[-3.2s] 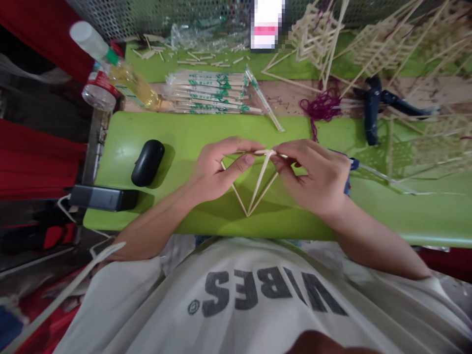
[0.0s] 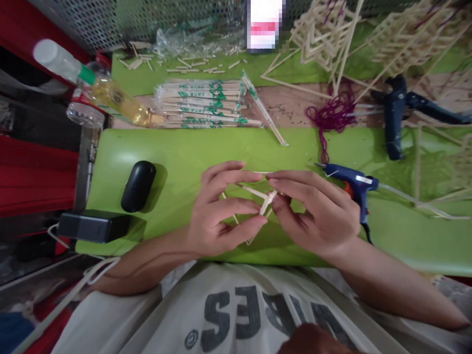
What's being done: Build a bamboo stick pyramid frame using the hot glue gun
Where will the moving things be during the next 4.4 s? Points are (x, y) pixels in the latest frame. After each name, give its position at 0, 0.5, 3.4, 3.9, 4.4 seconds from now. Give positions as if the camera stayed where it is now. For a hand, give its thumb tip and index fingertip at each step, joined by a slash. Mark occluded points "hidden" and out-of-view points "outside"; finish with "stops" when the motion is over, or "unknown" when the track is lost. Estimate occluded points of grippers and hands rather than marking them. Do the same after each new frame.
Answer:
bamboo stick pyramid frame: (255, 200) (256, 200) (257, 211) stops
blue hot glue gun: (354, 182) (354, 182) hidden outside (347, 280)
left hand: (269, 226)/(259, 213) (264, 215)/(259, 215) (261, 277)/(253, 268) (308, 306)/(332, 304) (270, 280)/(282, 281)

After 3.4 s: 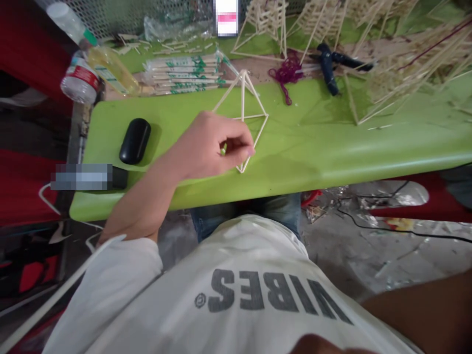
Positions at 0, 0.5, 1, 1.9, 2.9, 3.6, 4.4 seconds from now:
blue hot glue gun: hidden (458, 252) (318, 174) hidden (306, 149) stops
left hand: (251, 155)/(245, 159) (296, 196)/(313, 189) (262, 178)/(271, 179) (192, 170)/(197, 168) (188, 39)/(199, 62) (229, 103)/(228, 98) (225, 103)/(230, 103)

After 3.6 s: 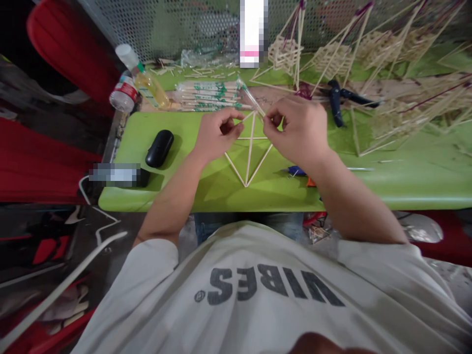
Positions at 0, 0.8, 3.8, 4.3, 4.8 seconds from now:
blue hot glue gun: (299, 172) (299, 172) (299, 172) (299, 172) (312, 173)
left hand: (243, 127)/(243, 122) (240, 126)/(244, 127) (236, 117)/(237, 118) (215, 115)/(221, 108) (222, 122)/(225, 117)

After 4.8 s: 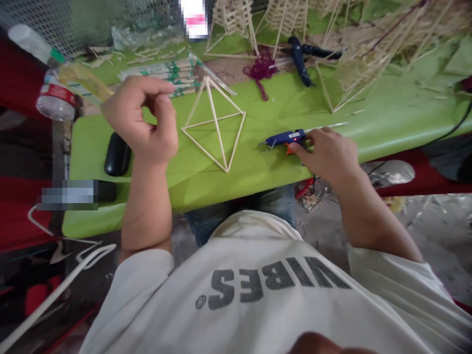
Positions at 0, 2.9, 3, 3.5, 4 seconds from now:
bamboo stick pyramid frame: (216, 122) (218, 108) stops
blue hot glue gun: (289, 140) (264, 55) (269, 53) (283, 50) (265, 66)
left hand: (169, 98)/(176, 94) (219, 162)/(216, 155) stops
right hand: (294, 144)/(306, 144) (260, 76)/(266, 84) (264, 82)/(272, 85) (271, 74)/(289, 79) (262, 91)/(276, 89)

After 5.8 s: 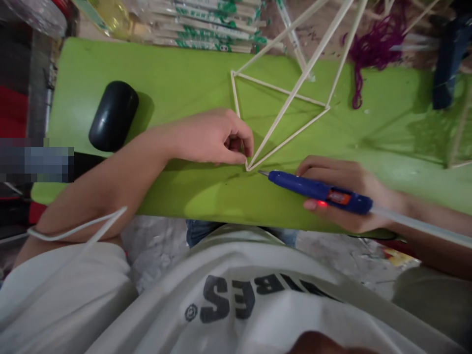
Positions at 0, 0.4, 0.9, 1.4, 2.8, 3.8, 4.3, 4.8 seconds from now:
blue hot glue gun: (319, 192) (308, 189) (305, 187) (303, 186) (304, 189) (300, 190) (307, 189) (305, 189)
right hand: (298, 210)/(305, 200) (286, 214)/(301, 199) (282, 215)/(301, 198) (280, 213)/(299, 197) (280, 202)/(309, 199) stops

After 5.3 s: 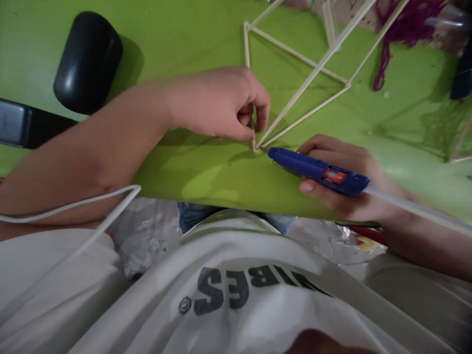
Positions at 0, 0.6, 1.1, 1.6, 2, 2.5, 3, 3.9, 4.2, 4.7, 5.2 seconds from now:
bamboo stick pyramid frame: (307, 67) (306, 69) (307, 64) (296, 60) (297, 55) (299, 55) (265, 102) (283, 88) (288, 77) (289, 67) (282, 74)
blue hot glue gun: (319, 172) (333, 167) (380, 130) (442, 82) outside outside (426, 110) (428, 105) (442, 97) (444, 93) (456, 94)
left hand: (244, 137)/(256, 135) (245, 139)/(255, 135) (242, 139)/(253, 134) (237, 127)/(245, 124) (238, 105)/(239, 105) (255, 80)/(245, 93) (237, 97)/(240, 101) (251, 95)/(246, 103) (252, 91)/(245, 98) (252, 94)/(247, 95) (248, 92)/(246, 96)
right hand: (294, 184)/(311, 180) (303, 187)/(321, 180) unknown

